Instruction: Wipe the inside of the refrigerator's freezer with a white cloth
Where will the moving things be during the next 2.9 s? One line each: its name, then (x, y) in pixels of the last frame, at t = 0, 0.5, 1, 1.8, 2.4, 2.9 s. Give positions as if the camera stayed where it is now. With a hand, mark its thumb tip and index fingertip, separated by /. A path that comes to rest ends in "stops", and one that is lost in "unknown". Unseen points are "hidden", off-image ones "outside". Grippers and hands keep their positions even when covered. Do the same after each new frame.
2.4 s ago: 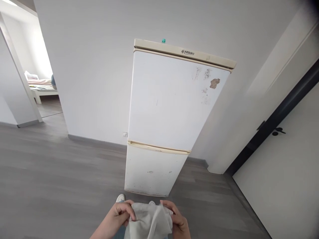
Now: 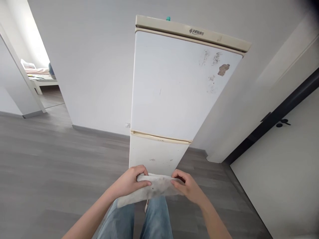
white cloth: (152, 188) (155, 202) (155, 197) (162, 191) (163, 198) (151, 191)
left hand: (152, 183)/(145, 181) (152, 189)/(159, 182) (144, 180)/(149, 163) (146, 182)/(149, 178) (146, 176)/(148, 175) (142, 165)/(144, 164)
right hand: (171, 180)/(174, 184) (170, 160)/(167, 155) unknown

